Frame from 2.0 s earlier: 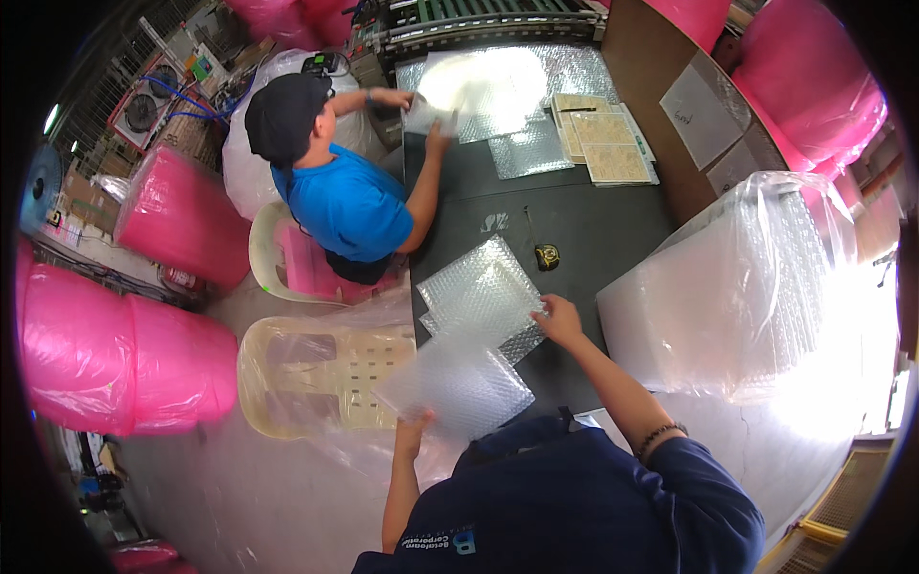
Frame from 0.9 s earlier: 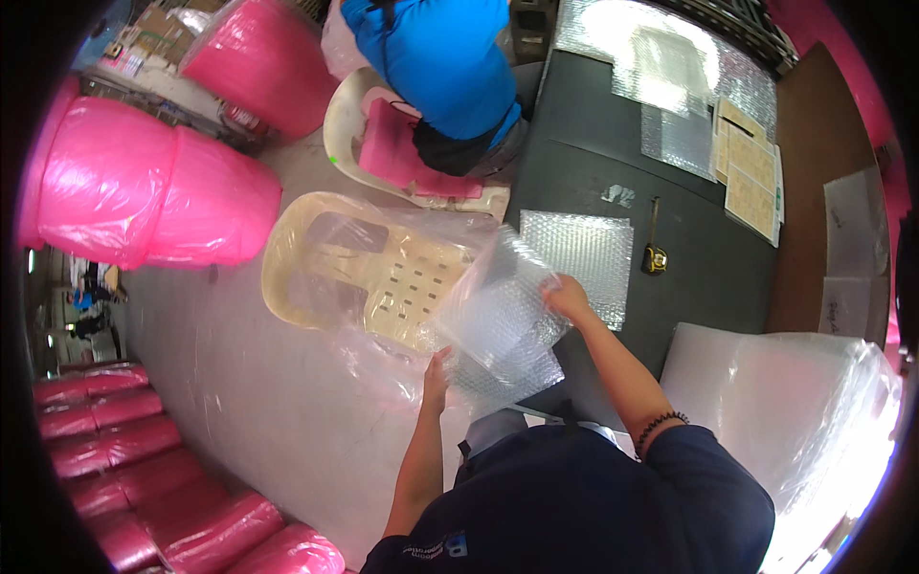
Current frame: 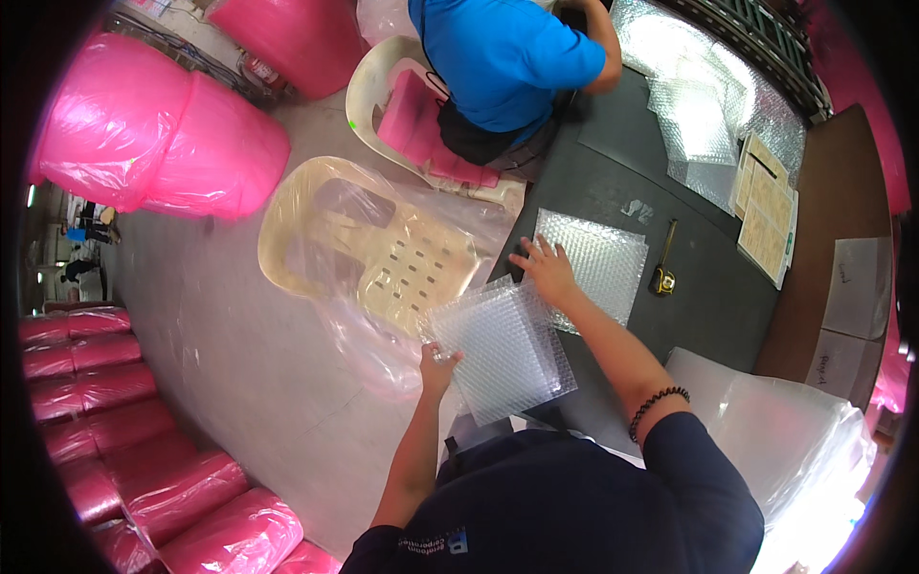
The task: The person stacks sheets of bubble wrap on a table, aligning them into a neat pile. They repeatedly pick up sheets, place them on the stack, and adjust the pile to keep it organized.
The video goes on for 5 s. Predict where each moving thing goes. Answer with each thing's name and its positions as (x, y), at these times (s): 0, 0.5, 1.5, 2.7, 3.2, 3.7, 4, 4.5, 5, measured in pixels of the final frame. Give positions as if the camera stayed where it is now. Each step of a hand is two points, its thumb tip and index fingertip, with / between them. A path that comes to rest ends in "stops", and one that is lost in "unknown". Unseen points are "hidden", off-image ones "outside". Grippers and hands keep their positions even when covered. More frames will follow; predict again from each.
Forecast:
stack of bubble wrap sheets: (495, 350) (499, 348) (476, 350) (507, 336) (507, 339) (509, 334) (572, 396) (608, 390) (598, 387)
bubble wrap sheet: (592, 270) (611, 260) (503, 361) hidden hidden hidden hidden hidden hidden
bubble wrap sheet: hidden (554, 243) (554, 243) (593, 282) (594, 307) hidden hidden hidden hidden
left hand: (461, 352)/(436, 345) (460, 349)/(437, 344) (507, 397)/(504, 368) (487, 365)/(474, 332) (483, 363)/(462, 341) (481, 368)/(465, 341) (513, 411)/(503, 374) (568, 389)/(583, 361) (556, 379)/(573, 355)
right hand: (529, 268)/(524, 258) (621, 240)/(622, 217) (525, 374)/(493, 351) (620, 307)/(638, 295) (634, 316)/(639, 323) (545, 353)/(555, 324) (609, 421)/(629, 380) (616, 422)/(659, 394) (608, 418)/(649, 393)

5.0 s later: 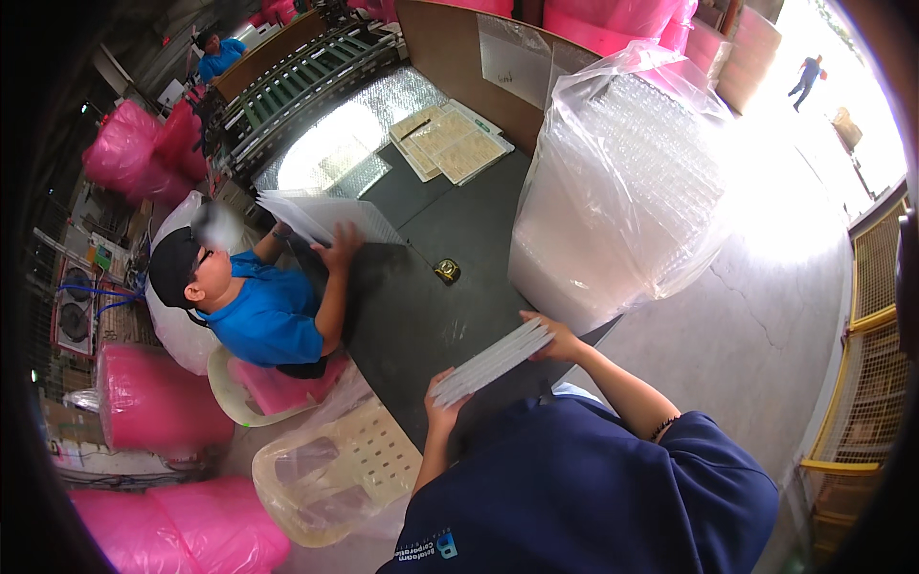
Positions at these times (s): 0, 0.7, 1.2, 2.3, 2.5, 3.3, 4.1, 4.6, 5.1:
stack of bubble wrap sheets: (492, 362) (477, 365) (489, 378) (490, 377) (485, 379) (502, 384) stops
left hand: (469, 393)/(453, 373) (469, 398)/(451, 381) (479, 405)/(463, 391) (358, 367)/(380, 328) unknown
right hand: (530, 360)/(523, 317) (518, 365)/(510, 333) (525, 366)/(521, 344) (526, 369)/(516, 350) (524, 371)/(512, 352) (529, 361)/(528, 354) stops

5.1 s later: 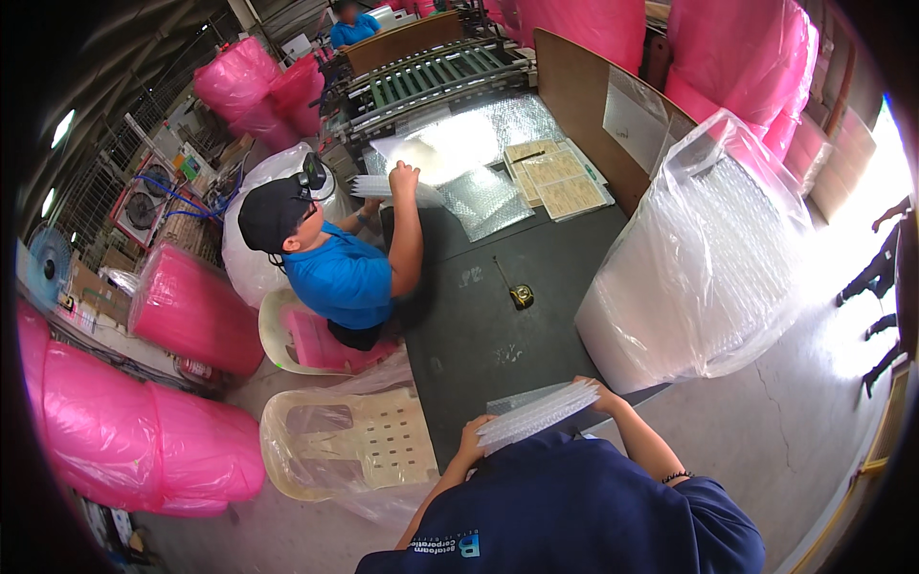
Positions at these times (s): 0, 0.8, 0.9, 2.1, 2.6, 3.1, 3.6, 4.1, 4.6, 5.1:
stack of bubble wrap sheets: (537, 413) (538, 415) (537, 415) (538, 416) (511, 426) (441, 448) (465, 436) stops
small pile of bubble wrap sheets: hidden hidden hidden hidden (468, 332) (475, 340) (530, 357) (529, 351) stops
left hand: (499, 432)/(497, 421) (499, 434)/(496, 422) (499, 434)/(496, 422) (500, 431)/(496, 417) (477, 461)/(468, 453) (424, 485)/(416, 492) (447, 456)/(424, 446) (463, 458)/(440, 452) stops
right hand: (569, 400)/(570, 395) (568, 402)/(570, 396) (568, 402)/(570, 396) (567, 402)/(568, 396) (539, 328)/(547, 318) (507, 354)/(514, 346) (575, 352)/(581, 354) (491, 420)/(481, 416) (540, 309)/(533, 296) (493, 387)/(500, 363)

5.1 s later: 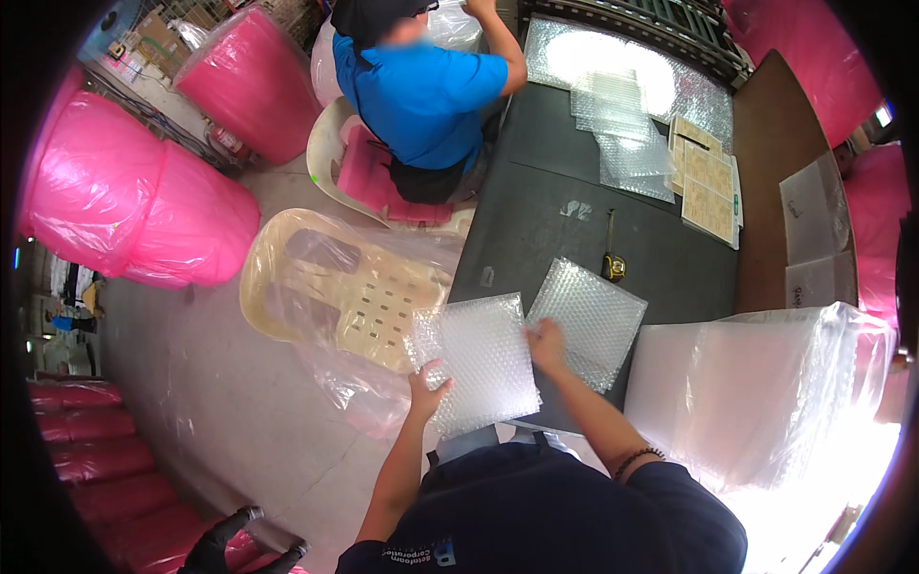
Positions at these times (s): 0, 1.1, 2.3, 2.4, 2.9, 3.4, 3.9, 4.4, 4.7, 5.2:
stack of bubble wrap sheets: (474, 363) (474, 359) (486, 363) (488, 361) (504, 352) (559, 353) (549, 374) (548, 367) (561, 370) (558, 369)
small pile of bubble wrap sheets: (589, 321) (589, 321) (517, 347) hidden hidden hidden hidden hidden hidden hidden
left hand: (453, 382)/(434, 360) (448, 381)/(433, 362) (433, 367)/(439, 359) (432, 369)/(437, 364) (478, 381)/(458, 346) (504, 392)/(505, 363) (506, 397)/(513, 353) (495, 386)/(500, 367) stops
right hand: (525, 333)/(547, 313) (488, 371)/(492, 338) (451, 362)/(429, 341) (454, 387)/(435, 368) (537, 348)/(539, 331) (600, 386)/(626, 337) (579, 405)/(611, 365) (631, 416)/(651, 396) (562, 416)/(573, 387) (552, 409)/(566, 375)

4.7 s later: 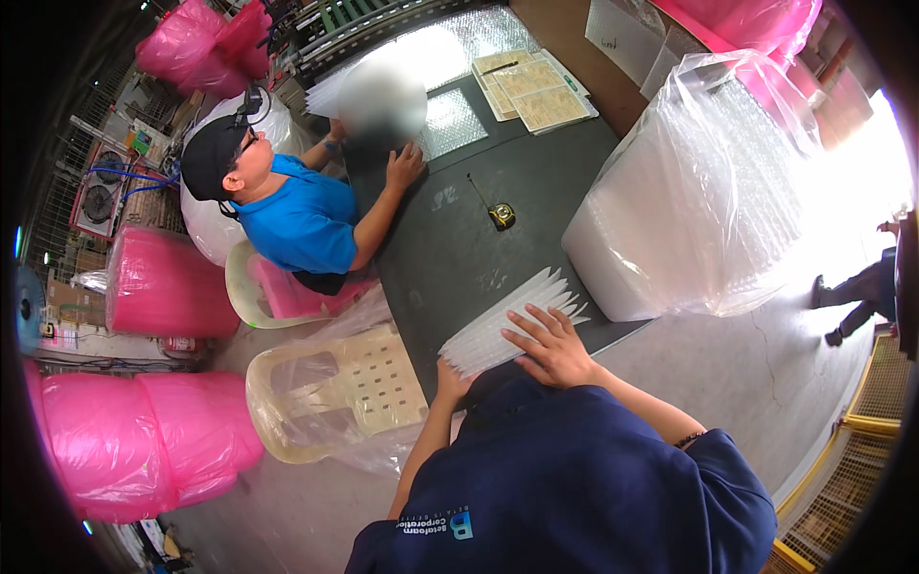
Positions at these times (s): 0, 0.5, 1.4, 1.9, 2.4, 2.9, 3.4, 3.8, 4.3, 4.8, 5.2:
stack of bubble wrap sheets: (510, 324) (508, 325) (504, 319) (515, 336) (514, 350) (473, 393) (473, 386) (469, 385) (497, 363) (552, 306) (790, 304)
pile of bubble wrap sheets: hidden hidden hidden hidden (457, 287) (467, 293) (466, 290) (479, 278) stops
left hand: (487, 367)/(478, 351) (487, 371)/(477, 352) (485, 367)/(477, 354) (491, 374)/(475, 348) (502, 389)/(480, 366) (455, 426)/(435, 412) (444, 402)/(441, 397) (426, 410)/(429, 403) (483, 422)/(461, 390) (512, 367)/(509, 319) (684, 271)/(710, 256)
right hand: (525, 358)/(509, 330) (515, 359)/(501, 326) (524, 358)/(506, 342) (533, 357)/(495, 316) (535, 362)/(505, 340) (479, 281)/(456, 244) (494, 314)/(487, 315) (500, 334)/(500, 322) (563, 379)/(548, 325) (605, 364)/(602, 320) (790, 365)/(795, 339)

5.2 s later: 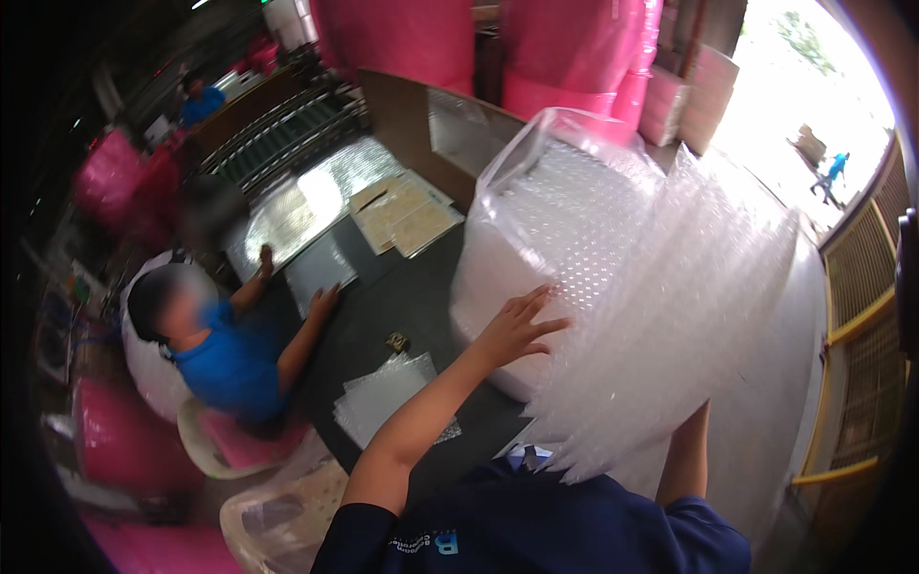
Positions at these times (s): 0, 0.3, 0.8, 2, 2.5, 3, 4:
stack of bubble wrap sheets: (663, 316) (626, 295) (613, 261) hidden hidden hidden hidden
large clear plastic bag of bubble wrap: (546, 237) (546, 237) (512, 288) (550, 267) (537, 260) (516, 252) (552, 294)
left hand: (545, 340)/(560, 318) (508, 337)/(514, 324) (461, 332)/(450, 319) (448, 211)/(456, 215) (411, 245)/(410, 248) (512, 325)/(481, 304) (378, 349)/(405, 330)
right hand: (685, 368)/(687, 340) (644, 336)/(649, 312) (659, 300)/(677, 267) (489, 315)/(479, 234) (526, 367)/(548, 315) (621, 215)/(633, 206) (715, 310)/(691, 287)

